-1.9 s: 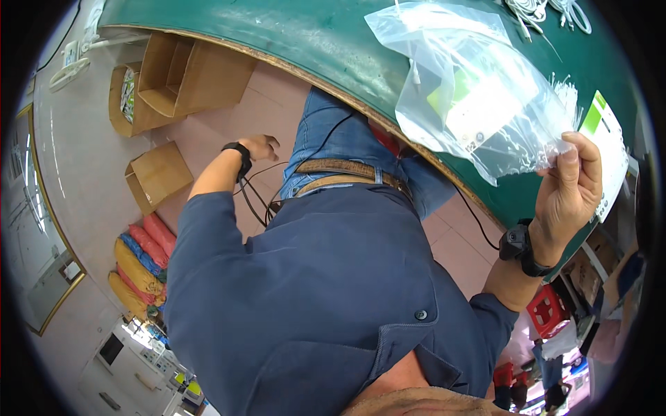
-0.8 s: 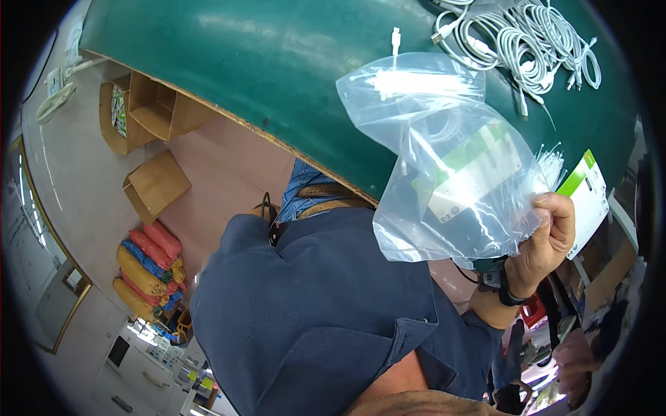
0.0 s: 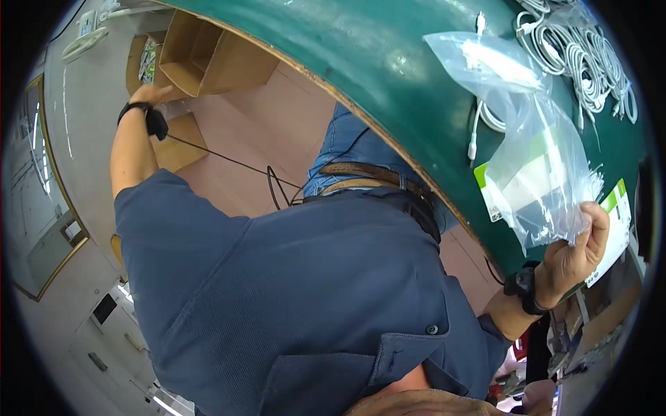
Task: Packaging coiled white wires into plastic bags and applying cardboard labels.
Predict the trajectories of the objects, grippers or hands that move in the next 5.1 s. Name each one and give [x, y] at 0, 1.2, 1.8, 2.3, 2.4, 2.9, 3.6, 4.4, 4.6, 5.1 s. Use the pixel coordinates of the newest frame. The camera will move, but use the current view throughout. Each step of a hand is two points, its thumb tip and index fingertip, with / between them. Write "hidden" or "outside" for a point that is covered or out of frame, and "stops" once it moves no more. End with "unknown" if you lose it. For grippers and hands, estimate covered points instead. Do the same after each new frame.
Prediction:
clear plastic bag: [526, 140] [572, 134] [574, 131] [578, 123] [579, 123] [585, 116] [572, 139] [626, 298] hidden hidden
left hand: [170, 96]/[161, 101] [257, 277]/[256, 281] [291, 304]/[288, 299] [228, 201]/[231, 205] [211, 164]/[215, 167] [68, 85]/[71, 74] [69, 237]/[62, 252] [375, 63]/[387, 52] [382, 68]/[397, 49] [368, 89]/[389, 50]
right hand: [584, 227]/[583, 209] [631, 211]/[629, 202] [636, 198]/[632, 189] [637, 189]/[635, 179] [637, 189]/[634, 178] [639, 182]/[636, 172] [631, 233]/[633, 209] unknown

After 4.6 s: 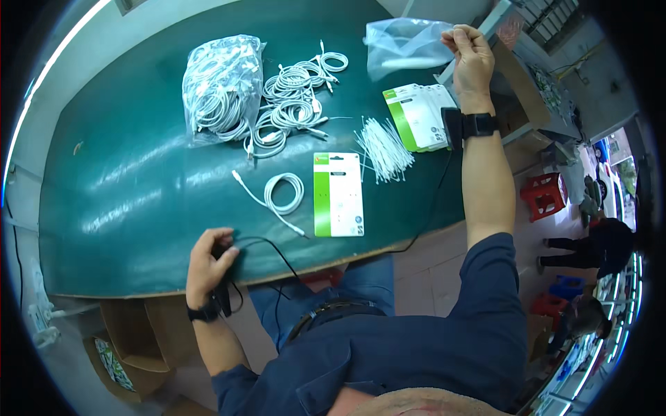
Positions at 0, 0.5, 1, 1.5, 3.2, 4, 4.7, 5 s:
clear plastic bag: [406, 46] [381, 68] stops
coiled white cable: [283, 193] [283, 193] [283, 193] [283, 193] [283, 193] [271, 183] [281, 211] [304, 215]
bunch of white zip ties: [384, 149] [384, 149] [378, 139] [388, 160] [421, 173] stops
left hand: [233, 251]/[228, 234] [238, 268]/[227, 238] [238, 261]/[225, 230] [238, 258]/[226, 230] [271, 227]/[262, 203] [254, 204]/[257, 199] [251, 219]/[272, 231] [280, 222]/[297, 228]
right hand: [457, 30]/[453, 27] [415, 69]/[423, 61] [365, 153]/[388, 130] [389, 165]/[383, 152] [428, 223]/[440, 69] [305, 235]/[298, 213] [323, 209]/[313, 199] [316, 222]/[308, 214]

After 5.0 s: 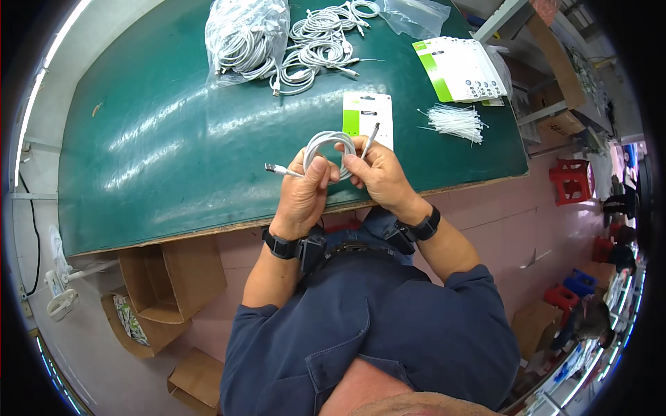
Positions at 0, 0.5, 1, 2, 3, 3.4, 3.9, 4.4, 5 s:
coiled white cable: [330, 155] [332, 175] [342, 195] [357, 139] [336, 171] [343, 181] [349, 172] [340, 172] [341, 160]
green and white cardboard label: [368, 123] [368, 123] [368, 123] [368, 123] [363, 164] [365, 184] [366, 179] [362, 173] [360, 173]
left hand: [304, 155]/[322, 164] [309, 166]/[324, 181] [351, 216]/[337, 217] [365, 179]/[358, 147] [335, 157]/[335, 145] [343, 167]/[341, 153] [350, 156]/[336, 130] [355, 192]/[349, 177] [355, 187]/[352, 184]
right hand: [343, 160]/[334, 152] [351, 176]/[331, 164] [351, 195]/[335, 176] [373, 156]/[362, 149] [375, 141]/[374, 114] [392, 210]/[399, 187] [369, 187]/[368, 168] [363, 185]/[366, 170] [368, 178]/[364, 171]

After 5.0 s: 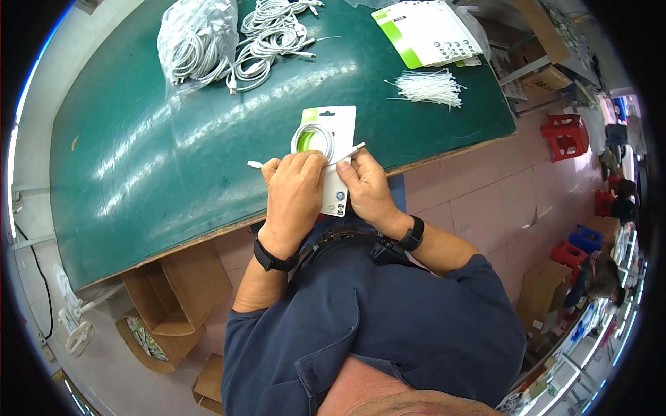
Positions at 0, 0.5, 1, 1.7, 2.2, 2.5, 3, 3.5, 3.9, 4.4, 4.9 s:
coiled white cable: [312, 146] [319, 152] [323, 149] [305, 144] [305, 144] [304, 144] [295, 142] [286, 140] [257, 131] [248, 134] [254, 134]
green and white cardboard label: [327, 158] [325, 162] [325, 151] [315, 143] [315, 143] [315, 144] [305, 141] [295, 138] [268, 129] [262, 138] [268, 134]
single white zip tie: hidden hidden hidden hidden [463, 86] [460, 96] [380, 119] [353, 138] [290, 147] [273, 161] [276, 160]
left hand: [328, 173]/[323, 170] [333, 172]/[327, 170] [338, 181]/[336, 173] [311, 172]/[307, 164] unknown
right hand: [339, 161]/[335, 154] [347, 151]/[338, 160] [339, 161]/[335, 167] [452, 107]/[450, 97] [468, 90]/[469, 83] [469, 91]/[463, 83] [381, 113]/[377, 107] [347, 136]/[342, 126] [296, 158]/[294, 155] [278, 168]/[279, 164] [280, 167]/[282, 164]

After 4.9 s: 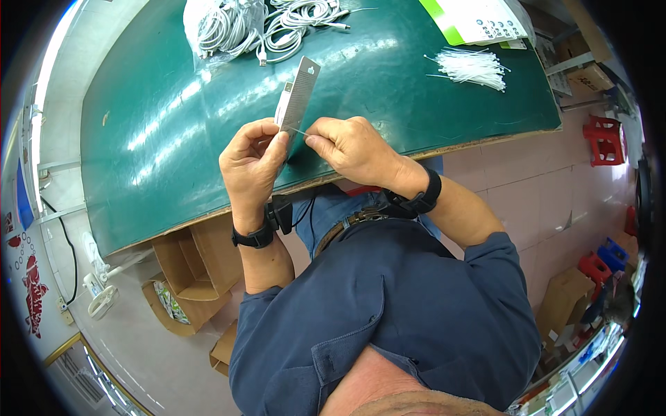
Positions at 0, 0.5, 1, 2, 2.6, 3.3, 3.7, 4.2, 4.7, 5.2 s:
coiled white cable: [282, 106] [291, 107] [290, 106] [289, 103] [310, 108] [314, 126] [324, 139] [336, 158] hidden hidden
green and white cardboard label: [297, 106] [304, 104] [302, 103] [299, 103] [315, 112] [336, 122] [328, 156] [348, 166] [377, 221] [385, 226]
single white zip tie: [306, 133] [304, 131] [308, 132] [317, 133] [289, 122] [295, 133] [300, 140] [320, 125] [367, 183] [384, 189]
right hand: [309, 140]/[312, 137] [308, 137]/[312, 136] [307, 132]/[306, 129] [337, 150]/[329, 149] [325, 134]/[319, 143] [328, 159]/[333, 160] [311, 137]/[310, 131] [320, 134]/[322, 143] [367, 176]/[367, 186] [383, 179]/[382, 190]

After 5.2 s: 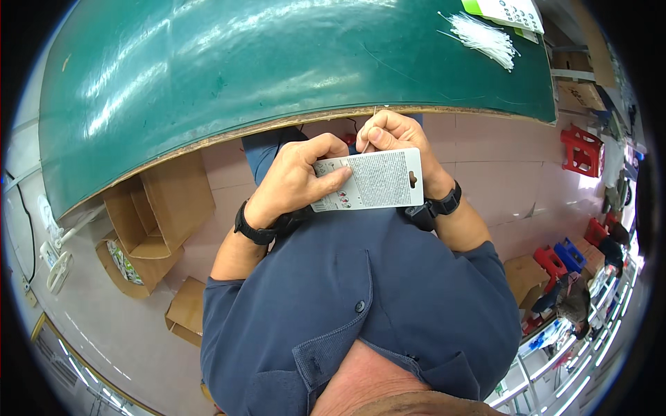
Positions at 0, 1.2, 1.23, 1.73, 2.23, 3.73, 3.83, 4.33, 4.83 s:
green and white cardboard label: [367, 181] [373, 184] [373, 185] [376, 193] [379, 197] stops
single white zip tie: [370, 138] [375, 136] [375, 136] [374, 153] [370, 167] [365, 176] stops
right hand: [371, 128]/[367, 140] [377, 127]/[373, 140] [377, 128]/[373, 140] [374, 152]/[368, 148] [375, 165]/[368, 161] [373, 176]/[369, 171] stops

